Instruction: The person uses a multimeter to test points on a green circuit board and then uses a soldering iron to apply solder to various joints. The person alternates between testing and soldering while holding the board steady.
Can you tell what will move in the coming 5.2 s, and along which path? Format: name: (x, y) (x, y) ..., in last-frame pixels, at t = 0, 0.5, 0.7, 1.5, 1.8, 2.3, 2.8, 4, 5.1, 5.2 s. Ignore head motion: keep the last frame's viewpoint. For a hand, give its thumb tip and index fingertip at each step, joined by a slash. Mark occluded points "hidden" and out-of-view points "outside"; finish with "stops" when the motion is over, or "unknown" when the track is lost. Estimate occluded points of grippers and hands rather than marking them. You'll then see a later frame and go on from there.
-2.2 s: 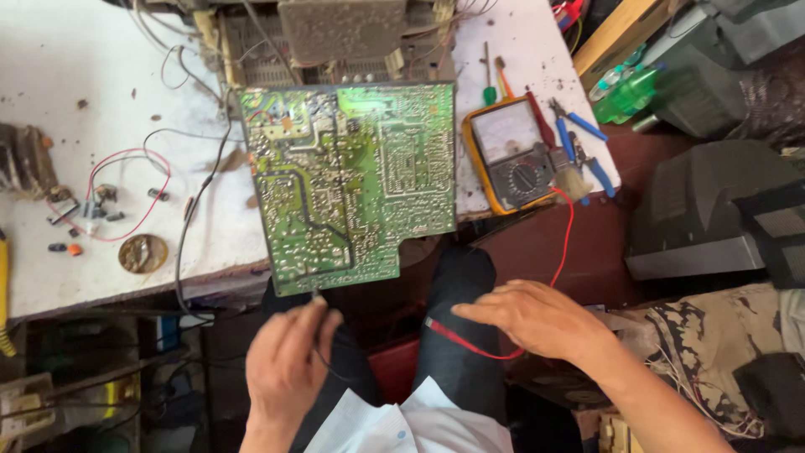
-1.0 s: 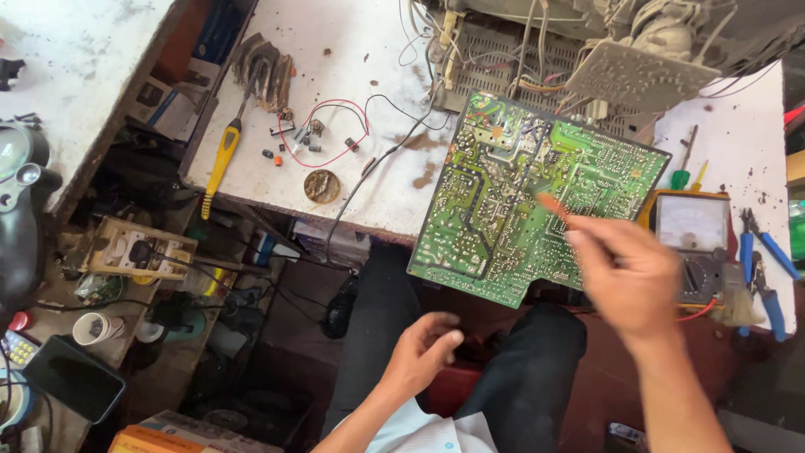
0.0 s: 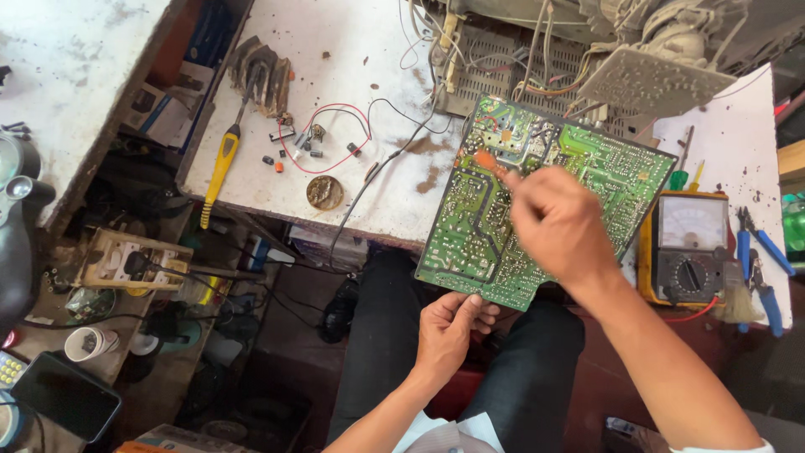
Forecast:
orange toothbrush: (497, 170) (526, 177) (714, 154) (727, 168) stops
black multimeter probe: hidden hidden hidden hidden hidden hidden hidden (416, 364) (463, 369) (476, 369)
left hand: (476, 296)/(489, 306) (476, 296)/(489, 304) (480, 302)/(491, 308) (412, 362)/(394, 368) (417, 358)/(397, 367) (415, 354)/(398, 365) (416, 353)/(400, 365) (424, 365)/(419, 361) (458, 417)/(470, 401) (467, 425)/(483, 407)
right hand: (511, 189)/(516, 202) (540, 198)/(542, 204) (715, 196)/(717, 183) (723, 268)/(724, 266) (576, 360)/(586, 363) (595, 330)/(601, 328) (615, 309)/(608, 312) (594, 367)/(573, 376) (581, 400)/(601, 376) (529, 407)/(533, 398)

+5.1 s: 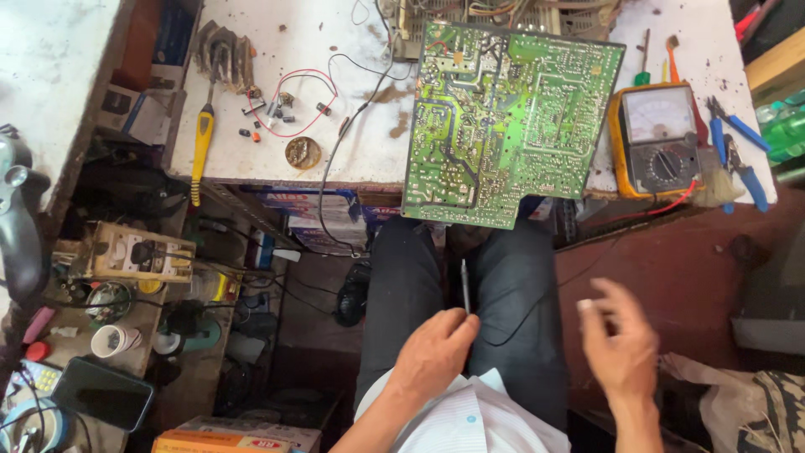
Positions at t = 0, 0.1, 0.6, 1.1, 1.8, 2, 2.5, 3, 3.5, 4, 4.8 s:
black multimeter probe: (465, 292) (477, 290) (556, 286) (525, 289) (757, 73) (683, 157) (672, 251) (563, 250) (470, 287) (456, 278) (474, 237)
left hand: (467, 336)/(476, 319) (476, 342)/(489, 322) (491, 319)/(489, 304) (436, 278)/(431, 272) (415, 290)/(400, 299) (416, 286)/(403, 295) (233, 253)/(226, 268) (231, 236)/(204, 253) (447, 286)/(449, 260) (446, 284)/(450, 264) (452, 222)/(462, 223)
right hand: (584, 308)/(600, 283) (533, 317)/(534, 306) (534, 285)/(540, 283) (530, 308)/(532, 293) (749, 80)/(755, 56) (676, 150)/(679, 133) (670, 254)/(672, 246) (559, 253)/(561, 236) (460, 291)/(457, 274) (476, 293)/(470, 284) (480, 252)/(478, 240)

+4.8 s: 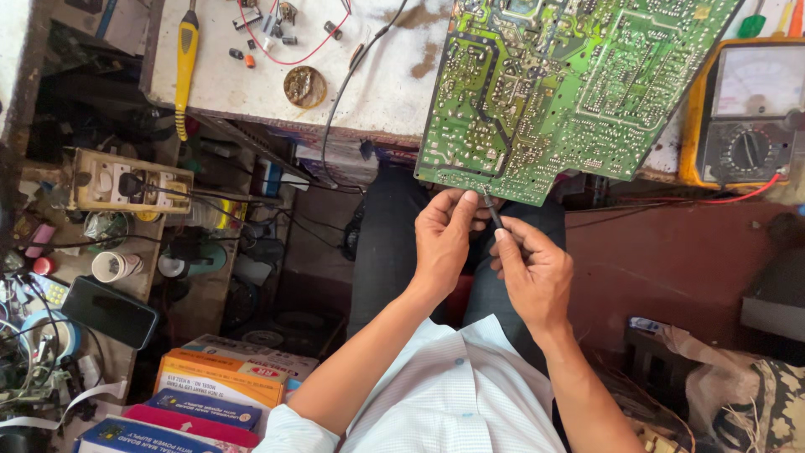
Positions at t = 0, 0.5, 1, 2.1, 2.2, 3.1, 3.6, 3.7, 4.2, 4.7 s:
green circuit board: (563, 82) (555, 86) (563, 65) stops
black multimeter probe: (494, 215) (488, 213) (530, 215) (588, 261) (589, 260) (571, 233) (556, 234) (556, 236) (597, 249) (584, 276)
black power plug with cord: (131, 185) (131, 185) (131, 185) (133, 187) (134, 182) (127, 182) (132, 179) (131, 179) (169, 198) (478, 336)
left hand: (471, 196)/(483, 197) (469, 193)/(481, 196) (441, 191)/(450, 192) (123, 192)/(141, 178) (121, 191)/(141, 179) (120, 181)/(133, 175) (120, 187)/(135, 173) (120, 188)/(135, 171) (173, 188)/(166, 184) (470, 335)/(459, 312)
right hand: (499, 234)/(498, 220) (496, 230)/(498, 216) (544, 233)/(546, 221) (586, 272)/(592, 256) (587, 274)/(593, 257) (565, 241)/(569, 223) (560, 250)/(566, 231) (562, 253)/(567, 234) (600, 263)/(608, 248) (614, 290)/(638, 257)

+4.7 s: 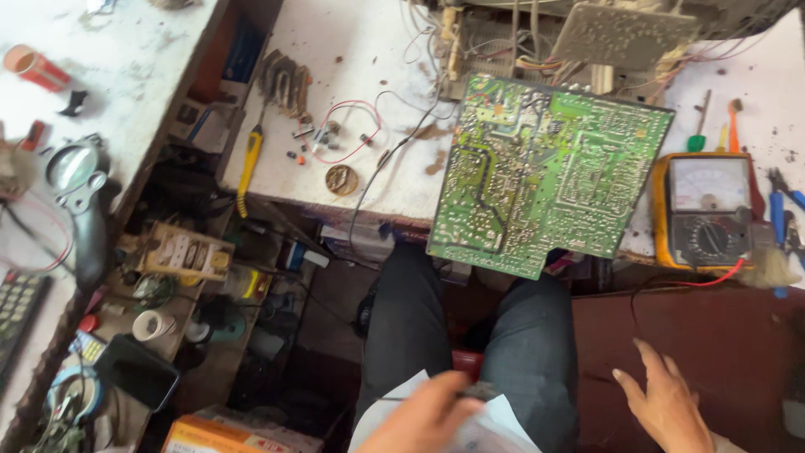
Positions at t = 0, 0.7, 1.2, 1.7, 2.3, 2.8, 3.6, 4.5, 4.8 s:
yellow soldering iron: (253, 150) (253, 150) (226, 153) (272, 250) (379, 228) (503, 235) (589, 262) (545, 238) (545, 238)
black multimeter probe: (574, 346) (562, 381) stops
left hand: (474, 406)/(464, 384) (467, 330)/(459, 322) (223, 185)/(217, 178) (282, 288)/(259, 277) (321, 291)/(318, 279) (364, 180)/(378, 163) (460, 130)/(484, 144) stops
right hand: (618, 373)/(638, 340) (593, 326)/(594, 308) (477, 320)/(474, 302) (429, 334)/(419, 313) (371, 224)/(368, 212) (518, 240)/(509, 218) (617, 271)/(597, 247) (546, 245)/(550, 219) (552, 245)/(554, 220)

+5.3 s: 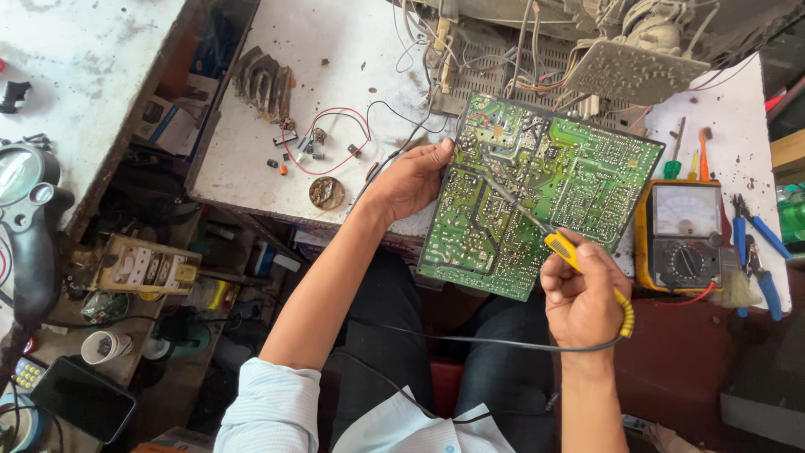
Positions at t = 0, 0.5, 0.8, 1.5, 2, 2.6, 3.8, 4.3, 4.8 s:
yellow soldering iron: (563, 248) (574, 239) (575, 237) (592, 215) (564, 245) (642, 331) (558, 252) (557, 247) (564, 246)
right hand: (587, 248)/(564, 235) (602, 237)/(575, 227) (602, 236)/(576, 227) (617, 208)/(590, 207) (589, 245)/(566, 233) (674, 337)/(643, 338) (579, 260)/(569, 243) (579, 249)/(564, 238) (589, 245)/(569, 236)

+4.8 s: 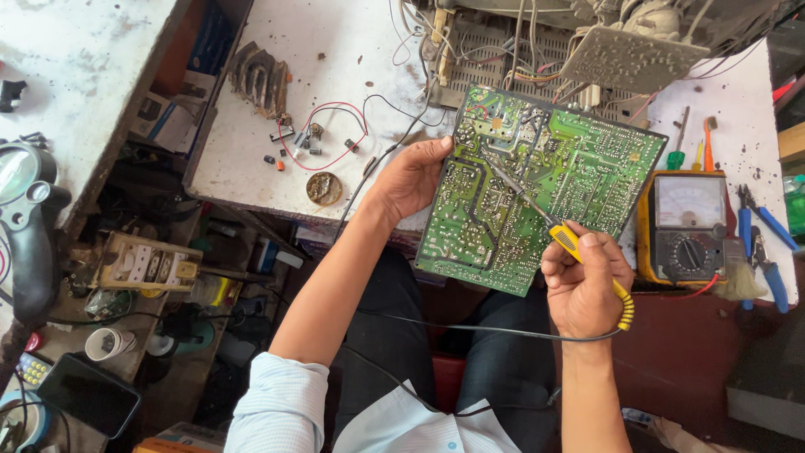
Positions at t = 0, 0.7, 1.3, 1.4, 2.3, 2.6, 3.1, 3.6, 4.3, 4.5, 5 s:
yellow soldering iron: (566, 239) (567, 244) (553, 258) (481, 266) (235, 138) (228, 140) stops
black power plug with cord: hidden hidden hidden hidden hidden (453, 380) (380, 359) (180, 270) (160, 249) (150, 255) (150, 256)
left hand: (447, 141)/(470, 144) (448, 137)/(475, 143) (419, 152)/(420, 147) (397, 198)/(400, 201) (248, 180)/(220, 160) (444, 390)/(441, 342) (389, 363)/(388, 351) (199, 261)/(213, 260) (164, 243)/(181, 234) (150, 242)/(168, 237) (186, 287)/(155, 302)
right hand: (591, 237)/(571, 228) (592, 244)/(573, 232) (561, 271)/(567, 259) (467, 287)/(486, 267) (482, 399)/(481, 381) (471, 381)/(470, 372) (466, 381)/(466, 351) (422, 321)/(423, 305) (454, 333)/(454, 321) (460, 343)/(459, 331) (606, 307)/(628, 302)

